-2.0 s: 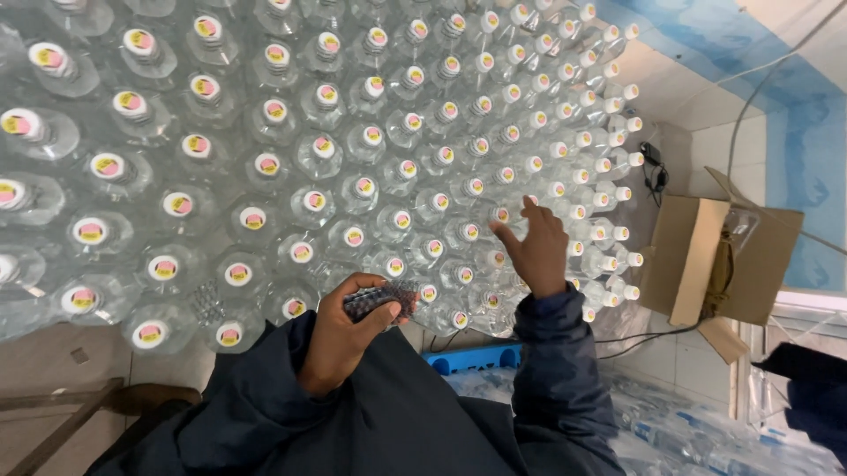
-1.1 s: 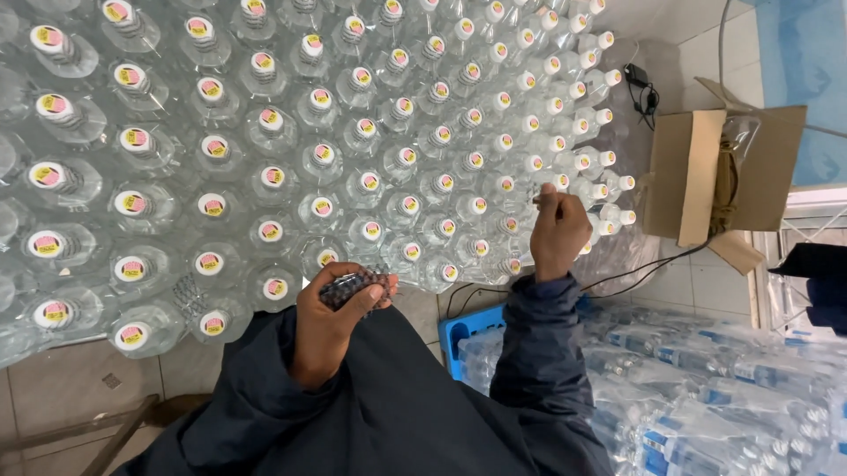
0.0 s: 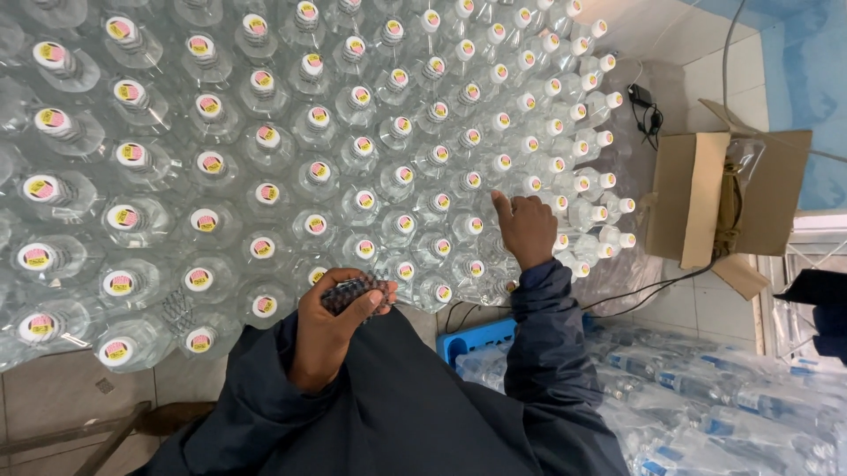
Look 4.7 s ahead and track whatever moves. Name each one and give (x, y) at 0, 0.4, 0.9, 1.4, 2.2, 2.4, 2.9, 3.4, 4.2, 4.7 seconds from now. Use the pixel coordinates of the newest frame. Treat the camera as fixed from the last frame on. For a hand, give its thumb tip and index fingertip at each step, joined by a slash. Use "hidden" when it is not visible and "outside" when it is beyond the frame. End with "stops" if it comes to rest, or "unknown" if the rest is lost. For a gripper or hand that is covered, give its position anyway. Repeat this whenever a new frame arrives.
bundle of patterned plastic cap seals: (353, 294) (353, 294) (357, 309) (352, 306) (352, 296) (362, 293) (353, 304) (348, 314) (361, 315) (352, 303)
clear plastic cap seal: hidden hidden (390, 294) (501, 231) (476, 227) hidden hidden hidden hidden hidden
clear plastic cap seal: hidden hidden hidden hidden hidden (392, 283) (418, 279) (559, 219) (538, 232) (535, 226)
left hand: (378, 291)/(373, 278) (378, 296)/(366, 279) (376, 303)/(378, 287) (371, 299)/(378, 287) (370, 290)/(375, 276) (378, 290)/(376, 274) (379, 299)/(381, 290) (370, 307)/(373, 298) (381, 309)/(386, 297) (366, 297)/(364, 267)
right hand: (493, 194)/(510, 214) (518, 198)/(537, 200) (393, 284)/(389, 277) (495, 225)/(501, 240) (462, 232)/(486, 215) (378, 297)/(385, 268) (432, 263)/(422, 266) (561, 210)/(562, 230) (525, 224)/(543, 228) (523, 227)/(541, 225)

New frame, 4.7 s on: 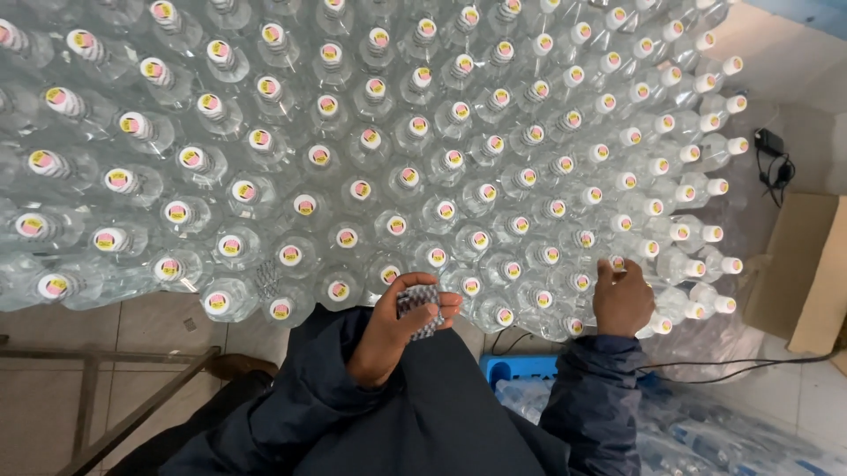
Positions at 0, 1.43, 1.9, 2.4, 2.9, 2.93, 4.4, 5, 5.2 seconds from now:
bundle of patterned plastic cap seals: (418, 308) (377, 247) (372, 244) (359, 228) (361, 226) (362, 226) (370, 225) (369, 226) (367, 217)
clear plastic cap seal: hidden hidden hidden hidden (374, 180) (372, 162) outside outside outside
left hand: (433, 305)/(435, 276) (394, 241)/(390, 230) (391, 237)/(388, 231) (372, 217)/(367, 210) (372, 219)/(361, 203) (373, 218)/(362, 202) (383, 215)/(377, 204) (378, 217)/(371, 203) (374, 212)/(368, 192)
right hand: (602, 263)/(623, 265) outside outside outside (382, 164)/(366, 162) (386, 152)/(372, 151) outside outside outside

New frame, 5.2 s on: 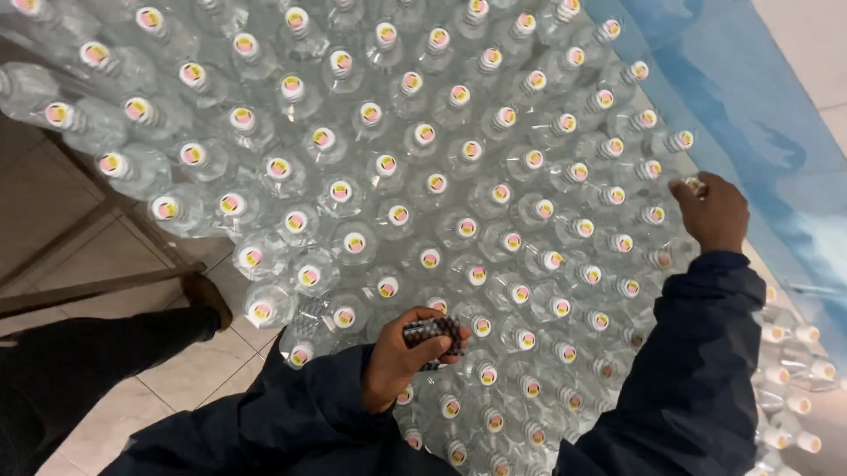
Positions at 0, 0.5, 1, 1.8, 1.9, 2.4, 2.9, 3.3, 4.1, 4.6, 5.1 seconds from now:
bundle of patterned plastic cap seals: (431, 336) (425, 334) (428, 343) (427, 341) (430, 337) (428, 339) (427, 344) (428, 343) (439, 346) (438, 357) (435, 352)
clear plastic cap seal: hidden (456, 321) (747, 231) (729, 208) (729, 208) hidden hidden hidden hidden hidden hidden
clear plastic cap seal: hidden hidden hidden hidden hidden (483, 324) (727, 232) (698, 229) hidden hidden hidden
clear plastic cap seal: hidden hidden hidden hidden hidden hidden hidden hidden (471, 333) (745, 289) (713, 275)
left hand: (441, 341)/(445, 313) (442, 341)/(439, 316) (443, 346)/(445, 324) (444, 343)/(444, 314) (446, 338)/(445, 307) (448, 343)/(447, 323) (444, 349)/(448, 322) (446, 348)/(449, 322) (453, 348)/(453, 323) (454, 356)/(459, 334) (452, 349)/(456, 332)
right hand: (673, 180)/(692, 181) (460, 335)/(461, 316) (751, 226)/(738, 246) (708, 194)/(755, 196) (723, 190)/(780, 183) (501, 326)/(488, 318) (735, 229)/(736, 265) (697, 221)/(695, 248) (480, 348)/(481, 317) (749, 286)/(732, 296) (717, 271)/(708, 305)

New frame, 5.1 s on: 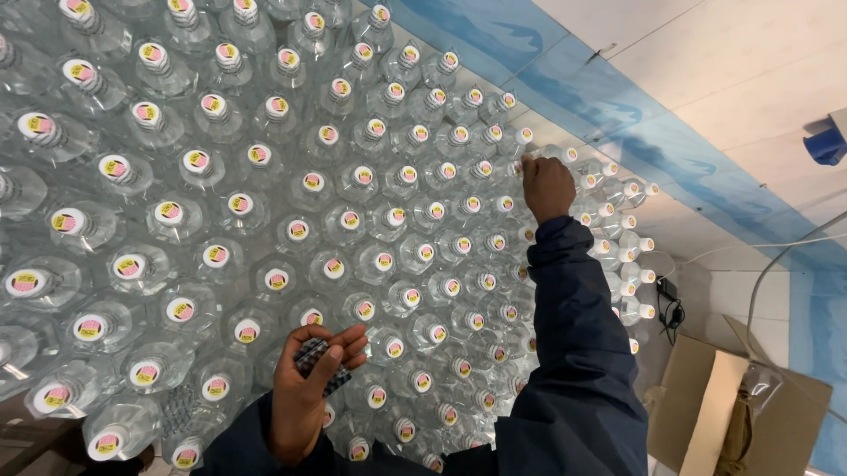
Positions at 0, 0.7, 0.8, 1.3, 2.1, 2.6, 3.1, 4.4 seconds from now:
bundle of patterned plastic cap seals: (320, 362) (338, 348) (339, 347) (334, 361) (332, 362) (337, 356) (340, 363) (339, 366)
clear plastic cap seal: hidden hidden hidden (542, 149) (526, 138) hidden hidden hidden
clear plastic cap seal: hidden hidden hidden hidden hidden hidden (579, 164) (544, 166)
left hand: (334, 350)/(332, 331) (355, 350)/(345, 328) (360, 352)/(351, 323) (345, 357)/(341, 332) (342, 360)/(340, 330) (363, 353)/(351, 335) (349, 362)/(347, 338) (350, 361)/(349, 340)
right hand: (528, 156)/(535, 186) (416, 262)/(408, 239) (372, 335)/(357, 307) (551, 142)/(548, 166) (510, 136)/(537, 152) (364, 349)/(348, 349) (585, 159)/(581, 184) (529, 163)/(547, 180)

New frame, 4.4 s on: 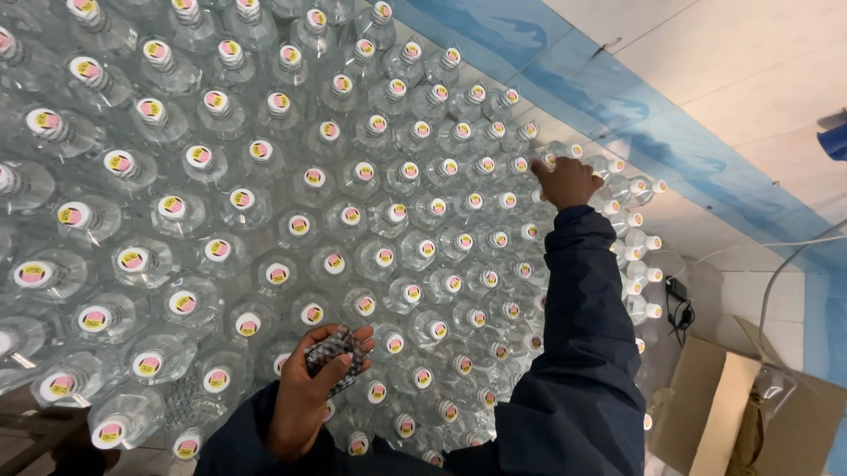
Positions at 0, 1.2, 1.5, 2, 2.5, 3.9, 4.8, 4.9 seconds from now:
bundle of patterned plastic cap seals: (335, 357) (338, 366) (334, 370) (350, 441) outside (422, 470) (487, 429) (485, 438)
clear plastic cap seal: hidden hidden hidden hidden outside (573, 144) hidden hidden
clear plastic cap seal: hidden hidden hidden hidden hidden hidden (525, 414) (559, 341)
left hand: (346, 352)/(346, 332) (355, 358)/(356, 341) (354, 362)/(354, 345) (361, 443)/(371, 414) outside (439, 455)/(431, 450) (505, 429)/(491, 409) (503, 432)/(489, 415)
right hand: (533, 160)/(551, 177) (521, 192)/(535, 221) (500, 198)/(514, 211) (466, 371)/(469, 335) outside (568, 136)/(580, 163) (538, 415)/(528, 405) (568, 337)/(563, 339)

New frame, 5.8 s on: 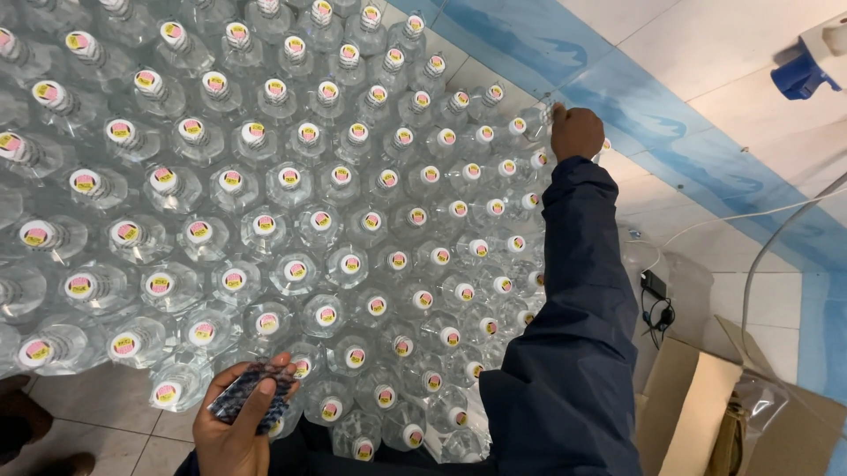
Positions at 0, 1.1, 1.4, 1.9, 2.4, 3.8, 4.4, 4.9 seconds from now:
bundle of patterned plastic cap seals: (251, 394) (257, 390) (257, 388) (324, 364) (270, 405) (301, 389) (291, 394) (288, 405)
clear plastic cap seal: hidden hidden hidden (341, 341) (536, 119) hidden hidden hidden
clear plastic cap seal: hidden hidden hidden hidden hidden (316, 367) (395, 259) (508, 127)
left hand: (265, 379)/(253, 365) (268, 373)/(254, 361) (273, 371)/(263, 360) (340, 361)/(332, 338) (288, 387)/(281, 370) (320, 386)/(311, 359) (304, 385)/(302, 357) (286, 402)/(287, 365)
right hand: (558, 102)/(566, 135) (546, 101)/(561, 129) (539, 101)/(565, 106) (343, 354)/(331, 343) (538, 116)/(544, 145) (321, 376)/(306, 366) (409, 253)/(406, 258) (509, 121)/(519, 152)

